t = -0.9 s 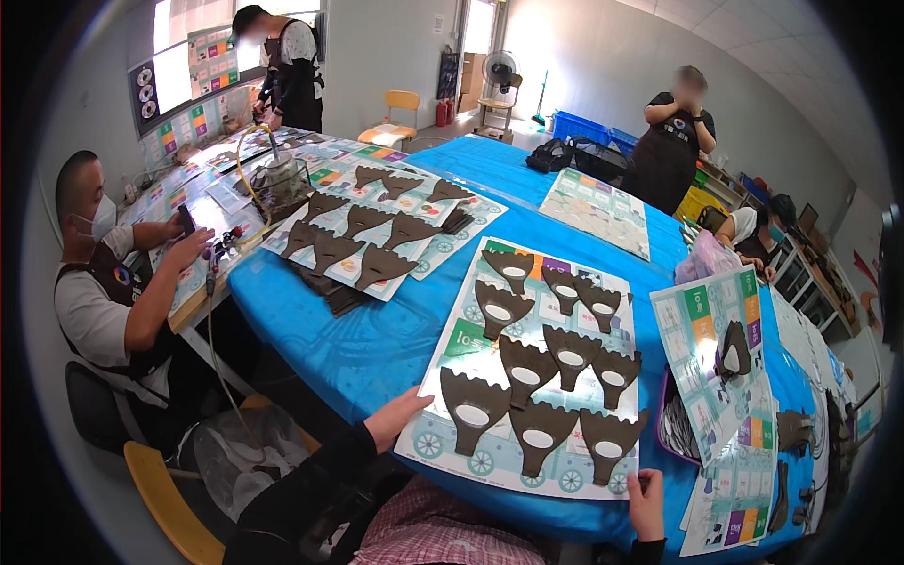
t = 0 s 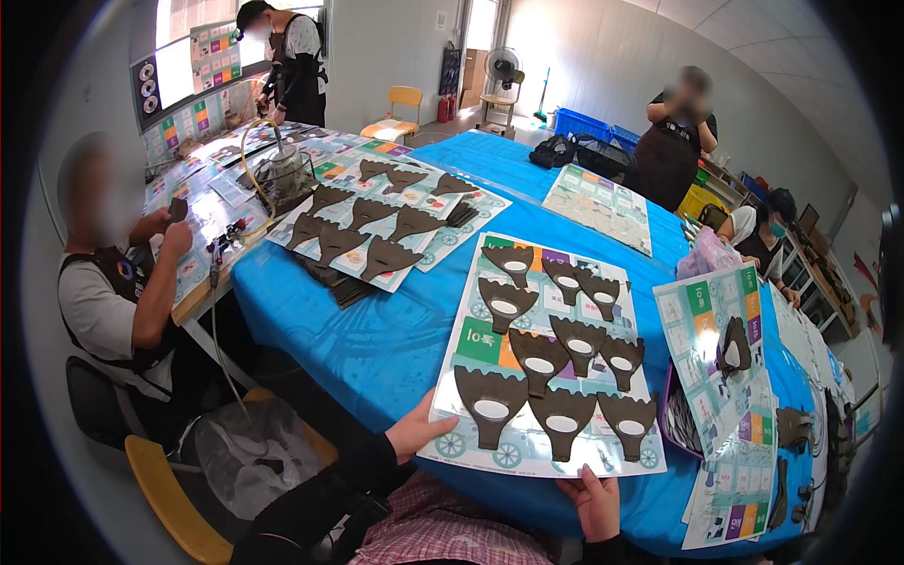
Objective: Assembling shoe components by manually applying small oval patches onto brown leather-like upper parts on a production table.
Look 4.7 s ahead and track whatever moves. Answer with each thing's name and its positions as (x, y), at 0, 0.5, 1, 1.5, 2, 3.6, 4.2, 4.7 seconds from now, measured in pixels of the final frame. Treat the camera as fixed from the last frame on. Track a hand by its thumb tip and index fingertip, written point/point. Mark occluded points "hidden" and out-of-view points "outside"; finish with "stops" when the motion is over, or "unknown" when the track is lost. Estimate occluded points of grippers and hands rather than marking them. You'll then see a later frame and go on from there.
printed calendar board with brown patched shoe uppers: (551, 343) (548, 345) (545, 340) (553, 326) (559, 272) (365, 175) (392, 178) (392, 178)
left hand: (459, 421)/(452, 386) (443, 414)/(436, 379) (433, 424)/(426, 376) (432, 381)/(431, 339) (445, 380)/(438, 331) (352, 346)/(343, 315) (343, 341)/(344, 312) (364, 373)/(363, 351)
right hand: (586, 469)/(586, 454) (565, 468)/(561, 460) (558, 472)/(553, 460) (558, 443)/(542, 439) (545, 425)/(549, 399) (396, 171)/(390, 173) (481, 350)/(462, 353) (460, 544)/(458, 533)

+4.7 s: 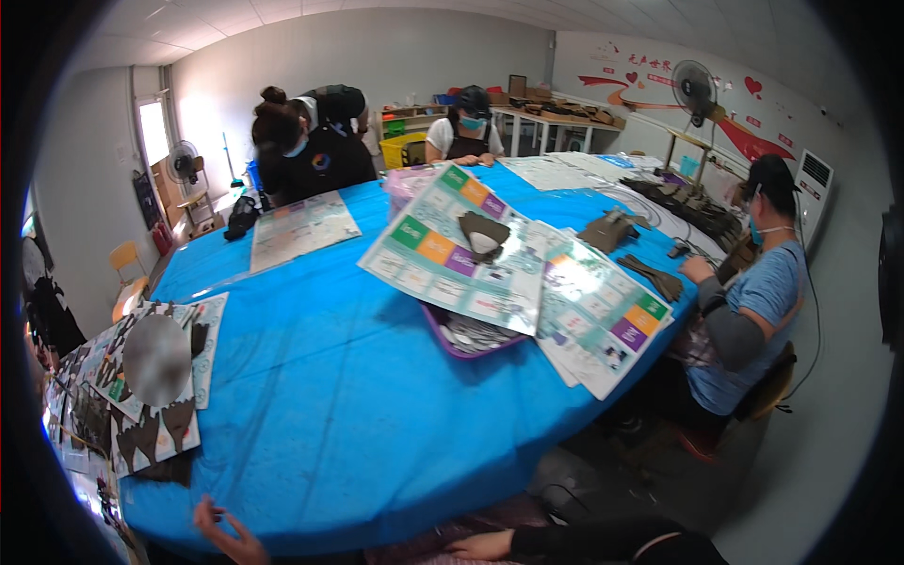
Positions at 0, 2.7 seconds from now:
right hand: (454, 559)/(445, 554) (514, 518)/(503, 507)

